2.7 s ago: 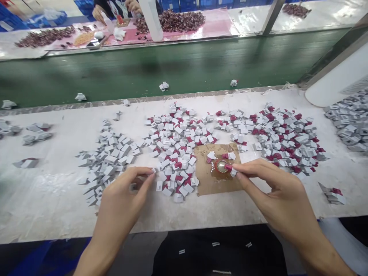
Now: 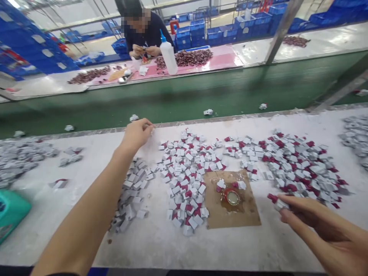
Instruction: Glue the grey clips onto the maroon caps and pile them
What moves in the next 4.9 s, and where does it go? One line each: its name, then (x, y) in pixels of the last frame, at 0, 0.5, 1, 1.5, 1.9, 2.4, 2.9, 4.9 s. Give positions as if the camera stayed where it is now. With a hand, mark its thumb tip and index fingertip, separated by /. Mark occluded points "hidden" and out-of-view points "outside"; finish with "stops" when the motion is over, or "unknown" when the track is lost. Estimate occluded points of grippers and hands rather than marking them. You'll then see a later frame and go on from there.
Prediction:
maroon cap with grey piece: (277, 202) (244, 202) (244, 210) (257, 213) (260, 215) (252, 214) (271, 219) (170, 127)
grey clip: hidden hidden (159, 179) (168, 204) (167, 204) (223, 203) (252, 208) (166, 127)
maroon cap with grey piece: (263, 107) (263, 107) (263, 107) (263, 107) (263, 107) (263, 107) (263, 107) (284, 222)
left hand: (153, 128)/(154, 129) (157, 151)/(157, 152) (159, 183)/(161, 176) (168, 208)/(167, 210) (170, 205)/(166, 201) (226, 199)/(221, 192) (253, 201)/(250, 194) (145, 145)/(146, 143)
right hand: (281, 214)/(280, 202) (251, 208)/(243, 202) (251, 214)/(242, 209) (260, 213)/(258, 202) (259, 209)/(255, 200) (255, 207)/(246, 201) (262, 204)/(258, 195) (282, 224)/(280, 213)

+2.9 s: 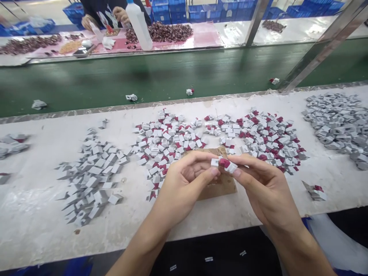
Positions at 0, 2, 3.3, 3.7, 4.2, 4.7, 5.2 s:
maroon cap with grey piece: (228, 166) (73, 95) stops
grey clip: (214, 163) (68, 97) stops
maroon cap with grey piece: (190, 92) (252, 185) (226, 167) (229, 166) (222, 162) (178, 89) (192, 90)
grey clip: hidden hidden (159, 174) (213, 162) (214, 158) hidden hidden
maroon cap with grey piece: (275, 81) (275, 81) (275, 81) (275, 81) (275, 81) (193, 87) (218, 98)
left hand: (223, 167)/(221, 162) (110, 127)/(112, 126) (159, 182)/(159, 173) (220, 168)/(222, 162) (219, 166)/(224, 162) (176, 101)/(177, 98) (192, 94)/(192, 91)
right hand: (231, 167)/(227, 160) (251, 188)/(250, 181) (232, 168)/(231, 159) (235, 167)/(231, 160) (224, 165)/(218, 159) (192, 88)/(192, 81) (213, 100)/(212, 99)

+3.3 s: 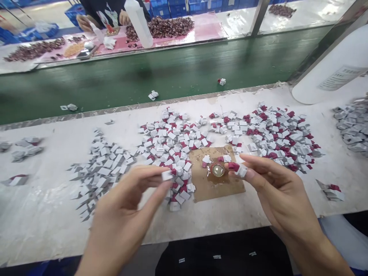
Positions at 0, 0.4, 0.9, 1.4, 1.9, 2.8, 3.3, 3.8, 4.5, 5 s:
maroon cap with grey piece: (237, 169) (242, 169) (234, 165) (182, 86) (196, 86) (165, 88) stops
grey clip: (167, 176) (227, 168) (229, 163) hidden hidden (161, 90) stops
maroon cap with grey piece: (221, 81) (221, 81) (221, 81) (196, 81) (219, 90) (228, 138) (236, 180) (228, 180) (241, 179) (238, 180)
grey clip: hidden hidden hidden hidden hidden hidden (128, 156) (151, 175) (221, 171) (225, 177)
left hand: (167, 183)/(166, 174) (230, 168)/(232, 162) (229, 167)/(233, 163) (180, 98)/(180, 95) (195, 90)/(195, 87) (122, 156)/(131, 154) (125, 152)/(126, 156) (154, 178)/(148, 177) (231, 174)/(230, 167) (234, 181)/(236, 175)
right hand: (242, 168)/(241, 158) (245, 167)/(241, 160) (234, 165)/(227, 159) (196, 84)/(195, 76) (218, 96)/(217, 94) unknown

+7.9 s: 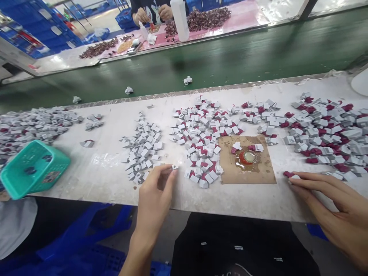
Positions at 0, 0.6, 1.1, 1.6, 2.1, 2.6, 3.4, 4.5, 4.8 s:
maroon cap with grey piece: hidden (268, 159) (258, 158) (259, 157) (285, 156) (287, 167) (227, 72) (213, 79) (213, 79)
grey clip: (175, 166) (177, 166) (182, 169) (182, 165) (295, 155) (294, 164) hidden (210, 81) (210, 81)
maroon cap with grey piece: hidden hidden hidden hidden hidden hidden (281, 133) (289, 163) (275, 158)
grey clip: hidden hidden hidden hidden hidden hidden hidden (174, 164) (181, 167)
left hand: (176, 171)/(174, 170) (181, 168)/(180, 162) (180, 173)/(180, 169) (190, 167)/(185, 162) (280, 160)/(277, 152) (279, 176)/(276, 169) (233, 62)/(226, 66) (173, 168)/(168, 164) (180, 171)/(177, 167)

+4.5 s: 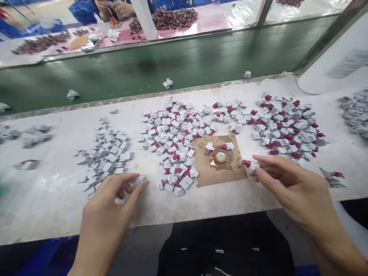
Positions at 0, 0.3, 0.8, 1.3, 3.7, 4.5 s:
maroon cap with grey piece: (250, 164) (238, 162) (228, 161) (244, 173) (146, 82) (146, 82)
grey clip: (141, 179) (149, 181) (150, 179) (229, 171) (143, 85) (143, 85)
maroon cap with grey piece: (248, 74) (248, 74) (248, 74) (248, 74) hidden (228, 159)
grey clip: hidden hidden hidden hidden (132, 158) (144, 172)
left hand: (144, 182)/(139, 178) (152, 184)/(149, 180) (157, 182)/(151, 176) (236, 170)/(235, 165) (136, 162)/(134, 160) (150, 176)/(147, 171)
right hand: (256, 169)/(252, 161) (240, 160)/(238, 157) (234, 161)/(225, 157) (245, 169)/(242, 165) unknown

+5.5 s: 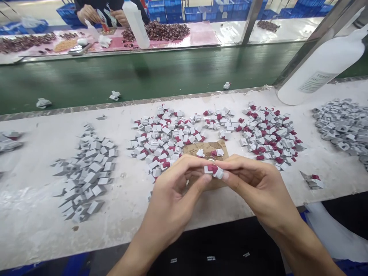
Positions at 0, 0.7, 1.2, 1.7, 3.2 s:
maroon cap with grey piece: (216, 170) (193, 80) (167, 79) stops
grey clip: (208, 169) (176, 106) (164, 81) stops
maroon cap with grey piece: (226, 86) (212, 89) (223, 120) (246, 181) (223, 164)
left hand: (213, 173)/(217, 169) (189, 86)/(191, 82) (110, 144)/(124, 137) (108, 153)/(111, 156) (194, 179)/(188, 173)
right hand: (216, 174)/(212, 167) (205, 90)/(206, 87) unknown

